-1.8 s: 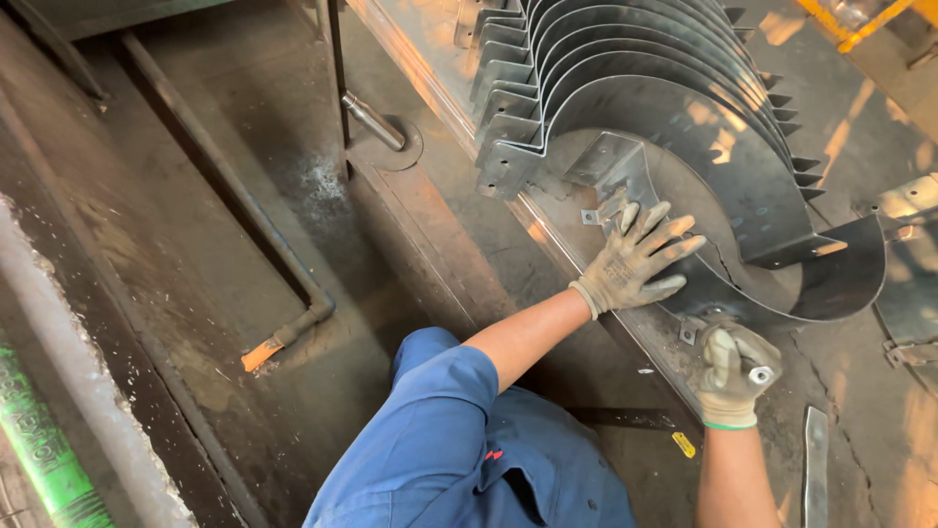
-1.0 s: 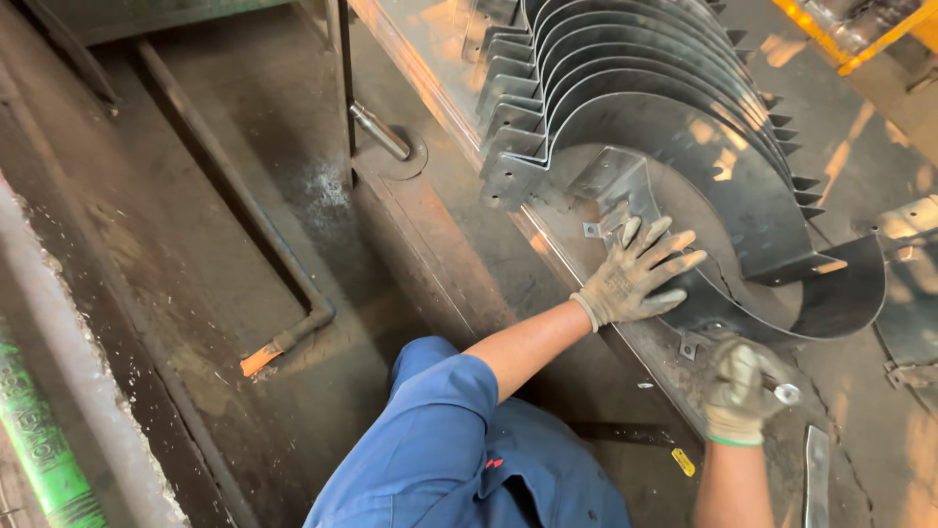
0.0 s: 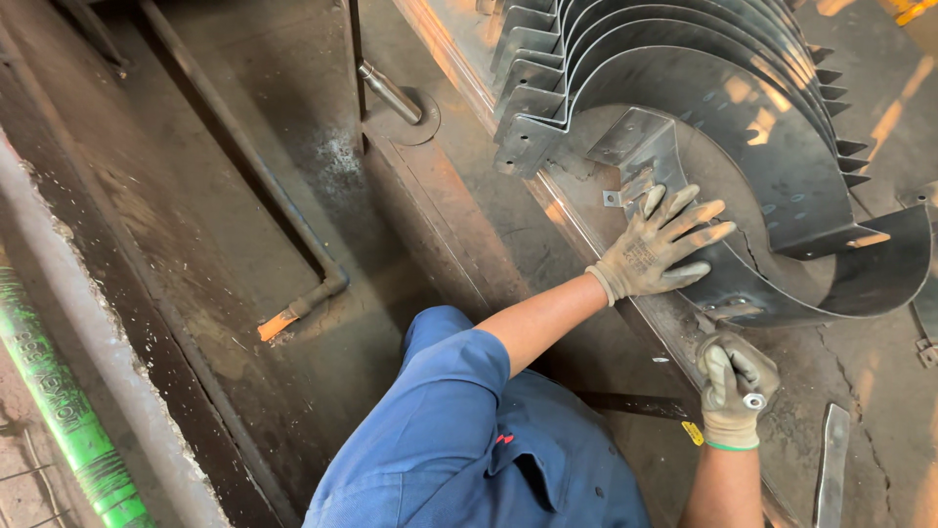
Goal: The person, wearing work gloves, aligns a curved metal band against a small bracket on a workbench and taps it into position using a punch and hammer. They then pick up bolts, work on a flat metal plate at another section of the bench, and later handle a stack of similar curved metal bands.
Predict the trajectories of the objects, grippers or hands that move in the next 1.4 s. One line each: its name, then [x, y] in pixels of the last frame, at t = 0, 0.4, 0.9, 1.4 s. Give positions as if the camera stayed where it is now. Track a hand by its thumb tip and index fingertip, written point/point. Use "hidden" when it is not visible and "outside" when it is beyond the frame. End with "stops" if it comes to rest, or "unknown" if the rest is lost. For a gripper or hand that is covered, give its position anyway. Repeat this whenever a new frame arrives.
steel rod tool with flared end: [744, 389] [755, 398] [762, 412] [805, 381]
right hand: [712, 345]/[712, 367] [725, 358]/[719, 375] [732, 366]/[722, 385] [789, 343]/[774, 363]

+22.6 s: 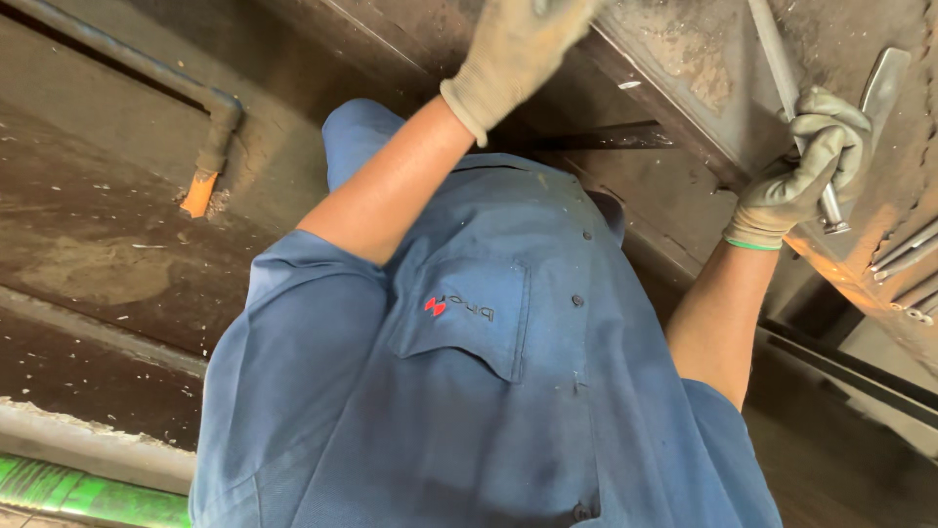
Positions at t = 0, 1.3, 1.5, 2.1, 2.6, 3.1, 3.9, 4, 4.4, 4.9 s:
steel rod tool with flared end: [799, 117] [651, 104] [650, 92] [726, 111] [781, 113] [811, 112] [857, 99] [878, 98] [814, 114] [794, 112]
flat metal strip: [876, 110] [876, 110] [869, 120] [871, 125] [867, 128] hidden hidden hidden hidden hidden
right hand: [839, 133]/[802, 132] [727, 149]/[760, 143] [796, 160]/[826, 150] [831, 177]/[876, 174] [853, 163]/[881, 158] [935, 265]/[897, 271] [868, 252]/[888, 265] [837, 230]/[861, 239] [895, 234]/[903, 223] [879, 237]/[894, 240]

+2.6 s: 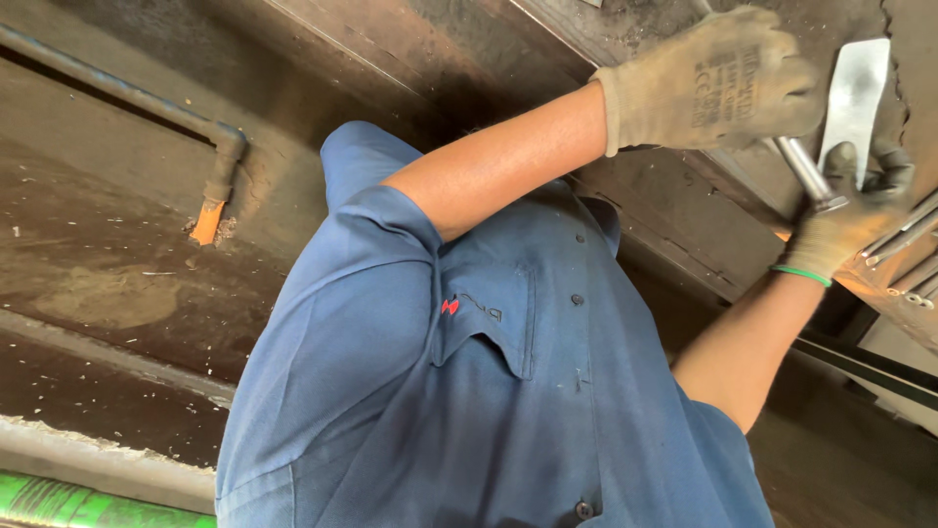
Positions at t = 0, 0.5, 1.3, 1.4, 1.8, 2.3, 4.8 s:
steel rod tool with flared end: [762, 103] [793, 100] [834, 83] [853, 79] [791, 99] [773, 100] outside
left hand: [752, 132]/[784, 107] [773, 115]/[799, 91] [826, 106]/[856, 54] [833, 99]/[879, 39] [797, 134]/[816, 93] [775, 117]/[769, 87] outside
right hand: [845, 149]/[873, 143] [937, 244]/[899, 253] [869, 237]/[891, 248] [835, 217]/[860, 224] [895, 217]/[902, 206] [878, 220]/[893, 222] [768, 153]/[828, 129]

